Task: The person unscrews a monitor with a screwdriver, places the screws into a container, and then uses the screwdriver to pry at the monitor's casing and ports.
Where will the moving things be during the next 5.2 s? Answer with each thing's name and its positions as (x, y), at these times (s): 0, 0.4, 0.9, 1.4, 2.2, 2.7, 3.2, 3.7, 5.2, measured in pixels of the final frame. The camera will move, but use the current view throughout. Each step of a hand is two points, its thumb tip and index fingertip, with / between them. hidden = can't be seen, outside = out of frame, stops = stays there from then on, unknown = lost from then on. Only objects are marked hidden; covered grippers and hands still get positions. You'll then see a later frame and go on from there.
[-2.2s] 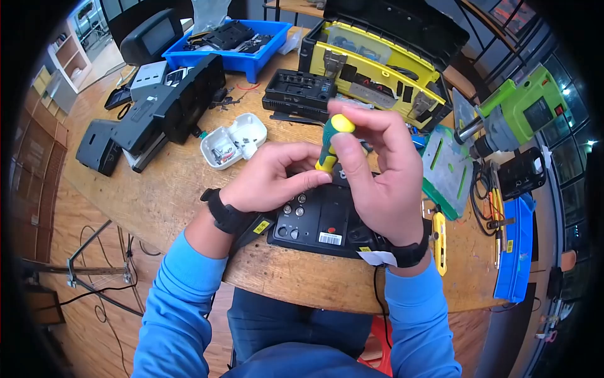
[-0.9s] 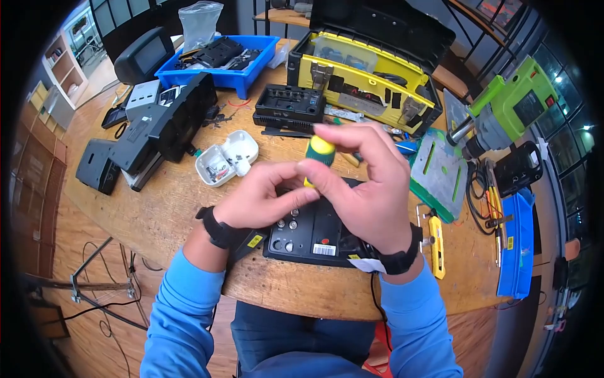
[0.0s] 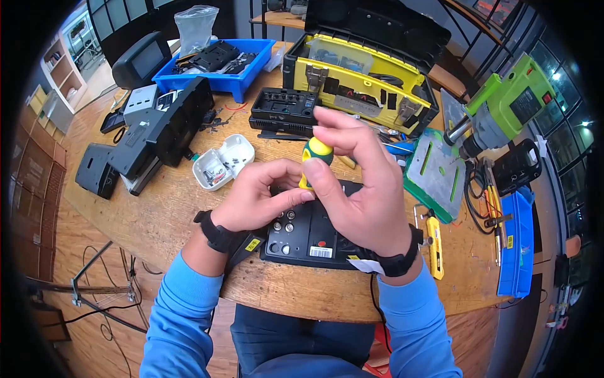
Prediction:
left hand: (307, 198)/(310, 175) (311, 203)/(315, 180) (304, 202)/(308, 182) (307, 199)/(313, 181) (303, 193)/(310, 180) (306, 197)/(308, 175) (308, 202)/(313, 180) (309, 199)/(312, 179) (234, 162)/(235, 154)
right hand: (307, 164)/(318, 140) (307, 168)/(326, 136) (307, 170)/(331, 140) (299, 175)/(303, 128) (306, 165)/(315, 133) (299, 173)/(318, 142) (295, 171)/(322, 148) (298, 171)/(302, 134) (297, 174)/(306, 133)

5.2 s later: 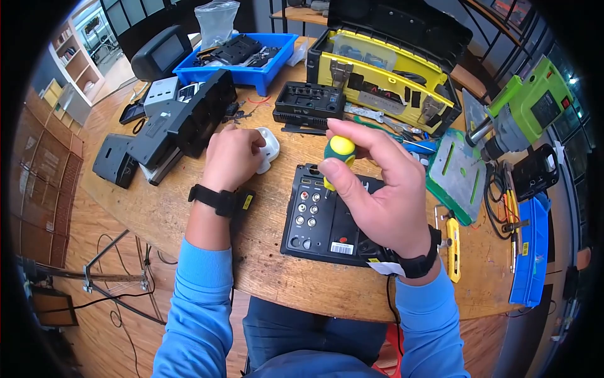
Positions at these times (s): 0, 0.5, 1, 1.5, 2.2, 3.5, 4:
green and yellow screwdriver: (335, 161) (337, 160) (364, 154) (396, 146) (392, 148) (395, 147) (400, 144)
left hand: (257, 155)/(258, 147) (263, 156)/(263, 150) (261, 157)/(265, 153) (261, 153)/(265, 151) (259, 154)/(267, 148) (259, 151)/(267, 145) (272, 131)/(273, 122)
right hand: (325, 168)/(334, 127) (327, 166)/(336, 126) (359, 145)/(377, 106) (401, 133)/(414, 92) (396, 137)/(410, 94) (390, 139)/(409, 100) (392, 134)/(413, 97)

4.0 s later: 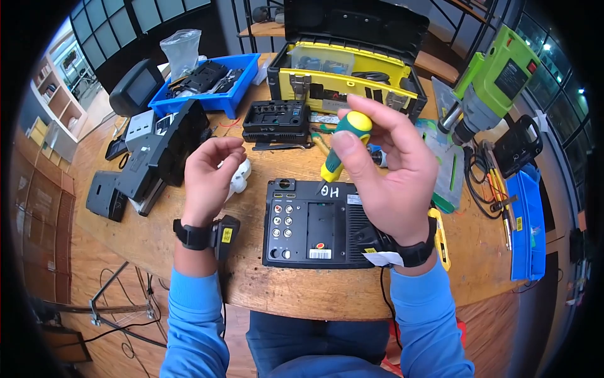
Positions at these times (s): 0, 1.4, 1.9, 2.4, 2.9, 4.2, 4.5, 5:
green and yellow screwdriver: (341, 149) (355, 134) (352, 134) (357, 131) (364, 129) (344, 163) stops
left hand: (239, 153)/(240, 145) (286, 154)/(289, 139) (283, 155)/(285, 138) (281, 155)/(283, 137) (283, 157)/(287, 140) (340, 211)/(335, 202) stops
right hand: (330, 141)/(349, 101) (351, 134)/(382, 89) (349, 138)/(380, 92) (352, 137)/(389, 92) (361, 134)/(399, 91) (332, 164)/(340, 129) (330, 164)/(336, 131) (336, 163)/(342, 132)

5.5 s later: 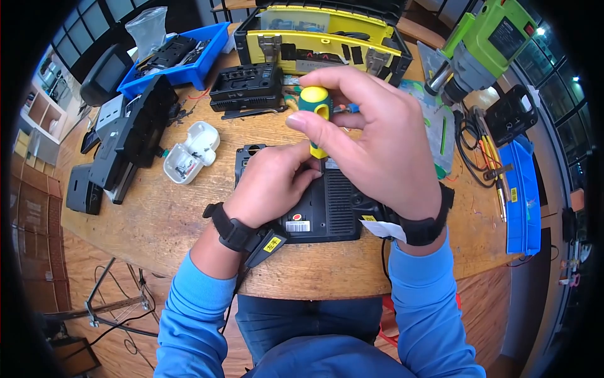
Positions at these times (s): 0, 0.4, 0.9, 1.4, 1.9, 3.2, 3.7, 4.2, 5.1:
green and yellow screwdriver: (316, 119) (318, 121) (322, 126) (316, 151) (322, 130) (319, 118) (332, 126) (331, 145) (329, 146)
left hand: (312, 175)/(311, 167) (312, 179)/(311, 169) (321, 194)/(317, 168) (321, 196)/(319, 170) (322, 196)/(323, 168) (320, 195)/(322, 166) (321, 196)/(323, 162) stops
right hand: (303, 120)/(307, 84) (298, 125)/(302, 84) (323, 103)/(318, 82) (295, 122)/(298, 94) (312, 126)/(310, 71) (295, 117)/(306, 85) (310, 114)/(328, 101) (322, 124)/(334, 107) (324, 135)/(328, 98)

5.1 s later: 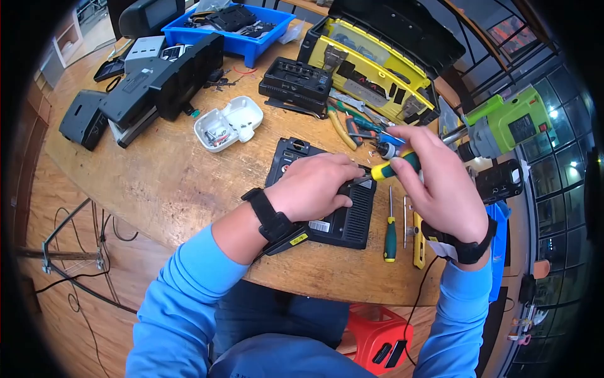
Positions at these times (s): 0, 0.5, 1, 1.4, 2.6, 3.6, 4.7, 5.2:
right hand: (392, 159)/(402, 133) (402, 169)/(404, 137) (391, 180)/(392, 143) (391, 176)/(395, 145) (391, 174)/(394, 130) (394, 168)/(406, 143) (384, 177)/(397, 143) (384, 180)/(391, 154)

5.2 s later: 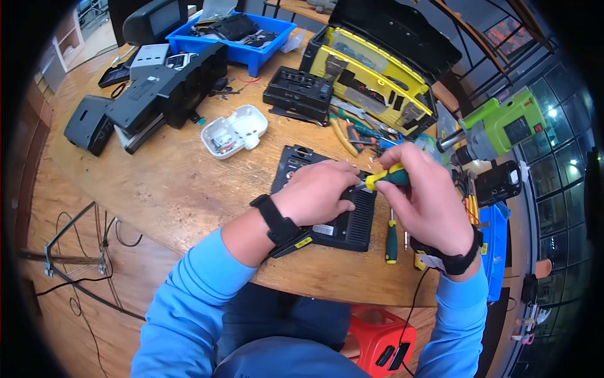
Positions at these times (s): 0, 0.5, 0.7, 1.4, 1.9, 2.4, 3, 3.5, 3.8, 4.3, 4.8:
green and yellow screwdriver: (386, 178) (385, 177) (386, 177) (431, 166) (435, 188) (408, 185) (404, 177) (395, 166) (395, 163) (413, 175) (429, 184)
left hand: (349, 209)/(356, 183) (349, 209)/(356, 184) (349, 209)/(356, 184) (349, 210)/(360, 181) (351, 211)/(363, 183) (349, 210)/(356, 184) (349, 210)/(354, 187) (349, 210)/(353, 185) (350, 211)/(353, 186) (350, 211)/(356, 184) (243, 119)/(246, 112)
right hand: (384, 184)/(390, 160) (386, 182)/(397, 163) (384, 180)/(395, 161) (422, 161)/(446, 138) (441, 180)/(458, 170) (401, 180)/(431, 156) (392, 176)/(428, 146) (384, 168)/(404, 135) (386, 164)/(406, 137) (400, 174)/(432, 149) (424, 182)/(457, 166)

